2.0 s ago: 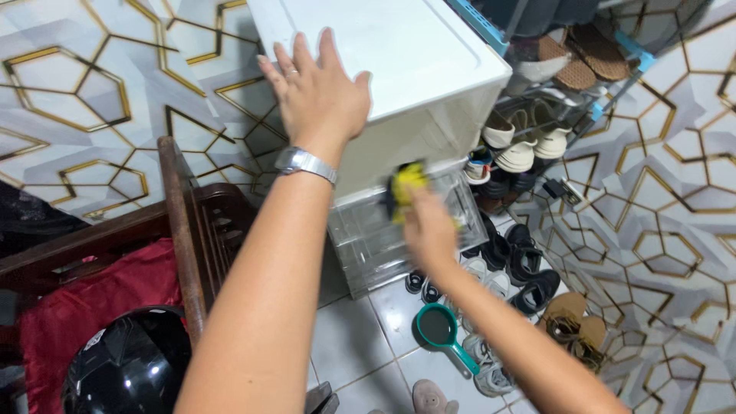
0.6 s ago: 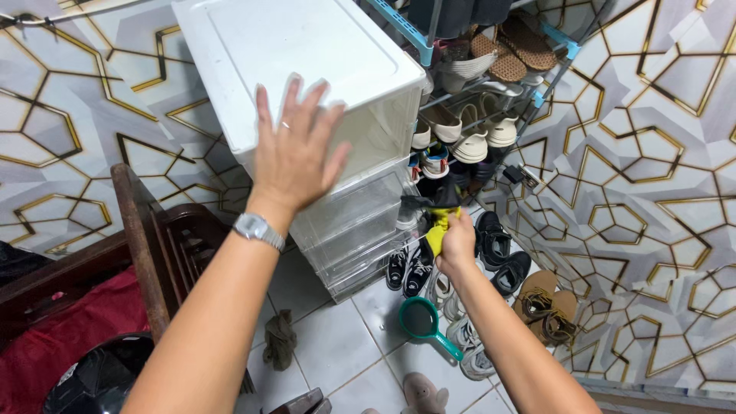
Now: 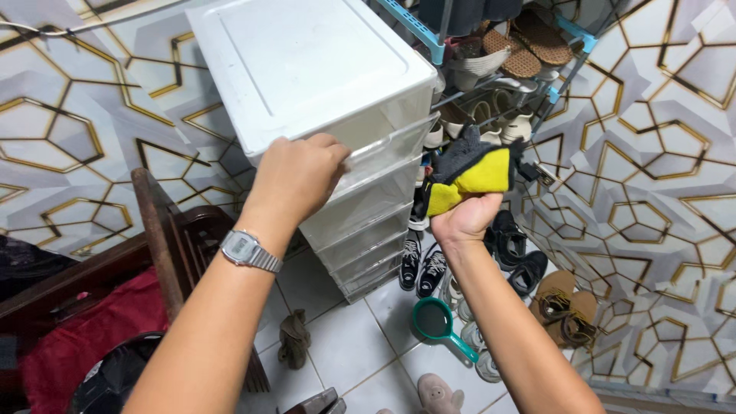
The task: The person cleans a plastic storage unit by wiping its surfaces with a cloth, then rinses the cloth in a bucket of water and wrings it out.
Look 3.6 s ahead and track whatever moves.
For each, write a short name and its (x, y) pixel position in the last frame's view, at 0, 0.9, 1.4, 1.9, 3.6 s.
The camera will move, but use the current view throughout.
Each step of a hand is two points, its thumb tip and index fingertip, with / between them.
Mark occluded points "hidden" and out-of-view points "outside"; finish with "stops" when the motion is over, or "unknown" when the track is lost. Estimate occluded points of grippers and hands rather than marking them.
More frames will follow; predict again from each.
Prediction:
yellow and dark grey cloth: (469, 173) (404, 155) (405, 154) (437, 167) (355, 208)
clear plastic compartment door: (374, 149) (363, 134) (364, 135) (359, 145) (362, 143)
left hand: (343, 170)/(347, 158) (344, 164)/(334, 132) (346, 172)/(333, 135) (309, 172)/(317, 127) unknown
right hand: (493, 170)/(472, 147) (367, 164)/(390, 150) (366, 163)/(385, 147) (432, 162)/(442, 151) (384, 190)/(374, 181)

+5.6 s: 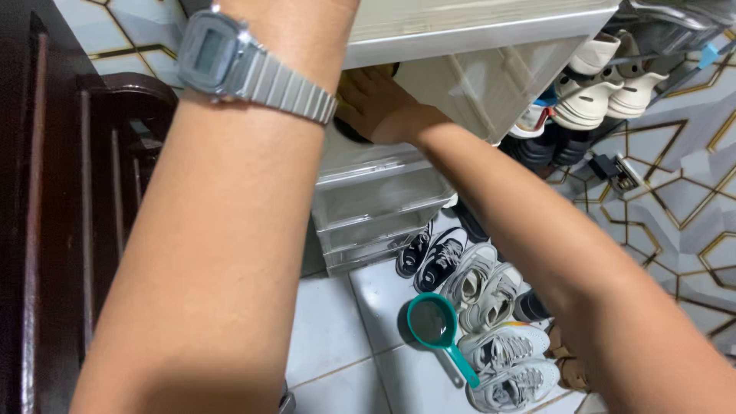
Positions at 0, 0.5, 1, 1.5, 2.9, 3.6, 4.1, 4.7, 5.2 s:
yellow and dark grey cloth: (366, 98) (407, 71) (404, 91) (439, 70) hidden hidden (412, 53) (529, 38) (393, 78)
right hand: (347, 98)/(344, 84) (363, 78)/(386, 40) (373, 130)/(366, 110) (430, 112)/(443, 74) (332, 26)/(338, 7) (339, 73)/(336, 57) (418, 49)/(413, 31) outside outside

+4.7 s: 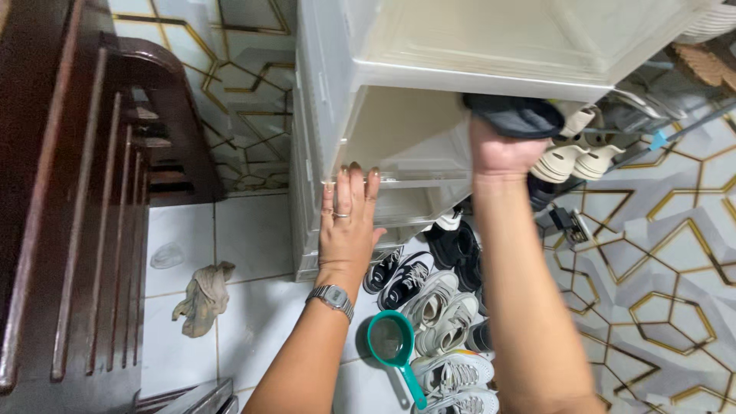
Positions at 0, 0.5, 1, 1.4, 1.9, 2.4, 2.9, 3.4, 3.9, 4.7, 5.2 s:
yellow and dark grey cloth: (514, 115) (399, 123) (447, 127) (483, 129) (524, 132) (479, 146) (422, 164) (460, 213) (365, 170) (393, 203) (403, 204)
left hand: (382, 229)/(371, 170) (378, 233)/(373, 177) (384, 231)/(374, 178) (379, 231)/(373, 182) (384, 234)/(374, 181) (385, 228)/(379, 178) (381, 234)/(376, 182) (354, 253)/(338, 206) (306, 220)/(268, 191) (368, 199)/(366, 173) (337, 216)/(290, 189)
right hand: (538, 88)/(525, 69) (463, 59)/(436, 34) (389, 17)/(379, 15) (368, 75)/(374, 64) (479, 136)/(481, 123) (428, 93)/(433, 80) (451, 188)/(435, 182) (472, 215)/(468, 202) (332, 198)/(343, 173) (372, 234)/(383, 209) (366, 213)/(377, 198)

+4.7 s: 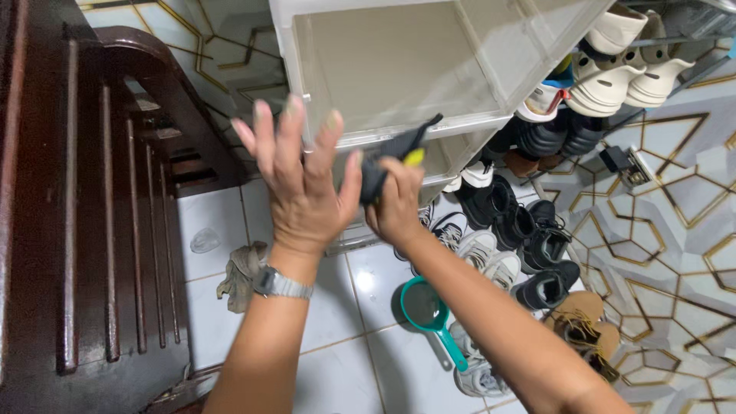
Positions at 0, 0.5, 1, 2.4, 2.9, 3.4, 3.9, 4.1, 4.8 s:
yellow and dark grey cloth: (393, 159) (410, 159) (404, 154) (355, 152) (422, 155) (415, 146) (458, 133) (472, 136) (390, 151)
left hand: (354, 156)/(337, 124) (334, 181)/(275, 157) (316, 187)/(332, 162) (322, 196)/(315, 182) (322, 193)/(314, 177) (325, 195)/(319, 181) (325, 193)/(318, 179) stops
right hand: (375, 196)/(382, 167) (370, 174)/(382, 157) (362, 159)/(370, 135) (326, 174)/(314, 150) (405, 166)/(391, 151) (407, 121)/(411, 109) (435, 139)/(437, 98) (457, 141)/(454, 109) (296, 84)/(294, 43)

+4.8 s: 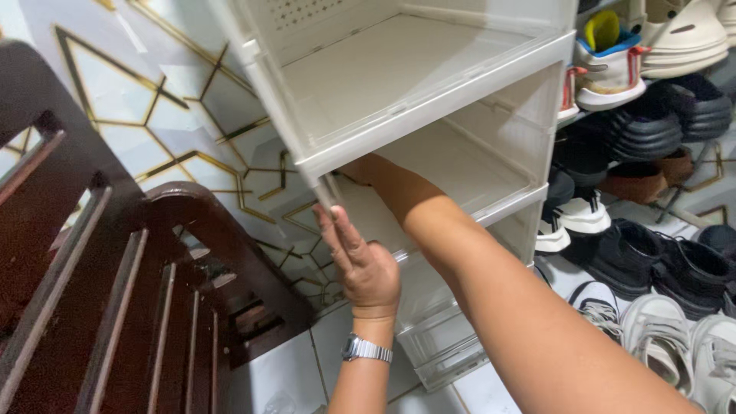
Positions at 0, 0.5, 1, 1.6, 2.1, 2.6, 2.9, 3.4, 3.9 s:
yellow and dark grey cloth: (421, 172) (344, 212) (356, 204) (454, 218) (445, 226) (476, 197) (456, 305) (460, 298) (449, 250)
left hand: (362, 241)/(332, 209) (352, 243)/(322, 211) (352, 245)/(322, 211) (352, 245)/(321, 211) (352, 246)/(319, 212) (354, 248)/(323, 217) (352, 243)/(321, 211) (351, 238)/(321, 204) (346, 211)/(289, 192)
right hand: (310, 160)/(301, 133) (355, 166)/(314, 194) (360, 238)/(352, 221) (459, 214)/(463, 196) (428, 222)/(442, 216) (453, 191)/(440, 187) (440, 265)/(413, 258) (460, 256)/(450, 255) (417, 265)/(432, 229)

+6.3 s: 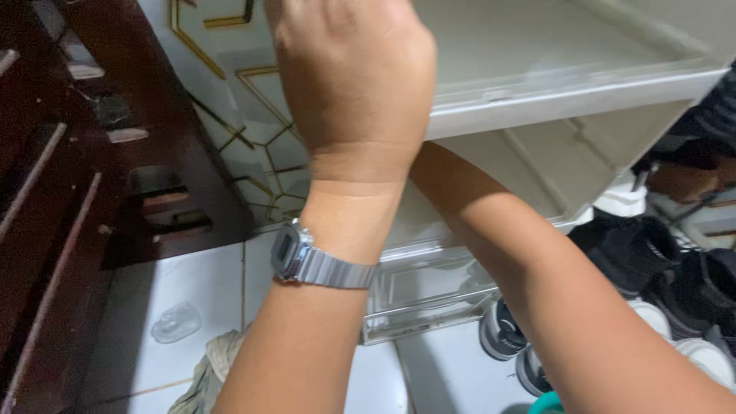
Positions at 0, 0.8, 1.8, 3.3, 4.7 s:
yellow and dark grey cloth: hidden (469, 169) (475, 225) (622, 239) (552, 293)
clear plastic compartment door: (428, 279) (428, 279) (428, 279) (428, 279) (455, 339)
right hand: (380, 119)/(382, 101) (476, 160)/(474, 154) (485, 263)/(488, 227) (681, 238)/(626, 210) (524, 299)/(541, 264)

